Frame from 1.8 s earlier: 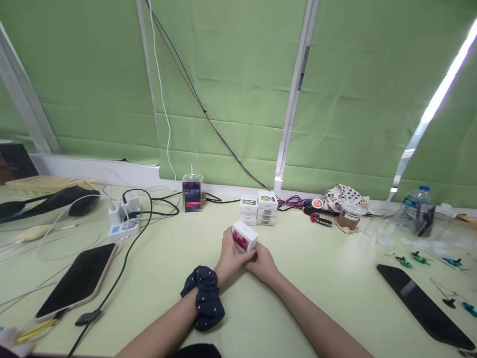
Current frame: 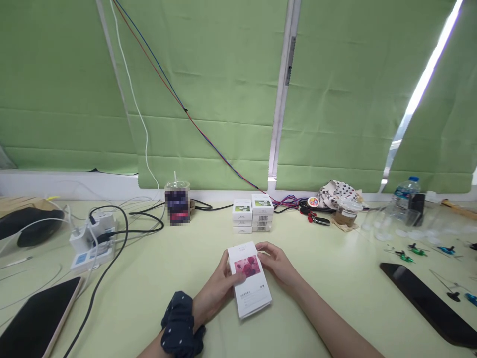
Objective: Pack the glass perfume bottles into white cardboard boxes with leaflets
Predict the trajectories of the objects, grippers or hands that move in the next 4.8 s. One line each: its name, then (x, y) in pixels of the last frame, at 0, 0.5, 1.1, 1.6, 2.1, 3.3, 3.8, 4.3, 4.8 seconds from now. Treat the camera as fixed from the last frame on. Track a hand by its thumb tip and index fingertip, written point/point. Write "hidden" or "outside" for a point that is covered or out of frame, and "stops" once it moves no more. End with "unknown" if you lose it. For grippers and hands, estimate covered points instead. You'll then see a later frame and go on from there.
white perfume box with pink picture: (249, 278) (234, 258) (233, 259) (229, 258) (228, 259) (229, 259) (227, 262) (231, 257) (238, 253)
left hand: (248, 276)/(245, 253) (233, 256)/(225, 244) (232, 255)/(222, 251) (225, 251)/(217, 253) (225, 252)/(216, 252) (224, 249)/(219, 248) (216, 248)/(208, 254) (224, 250)/(217, 244) (242, 271)/(235, 243)
right hand: (259, 255)/(257, 250) (251, 264)/(253, 252) (251, 275)/(252, 257) (250, 271)/(255, 264) (256, 279)/(247, 275) (254, 272)/(254, 264) (257, 277)/(253, 269) (247, 270)/(257, 265) (246, 274)/(252, 262)

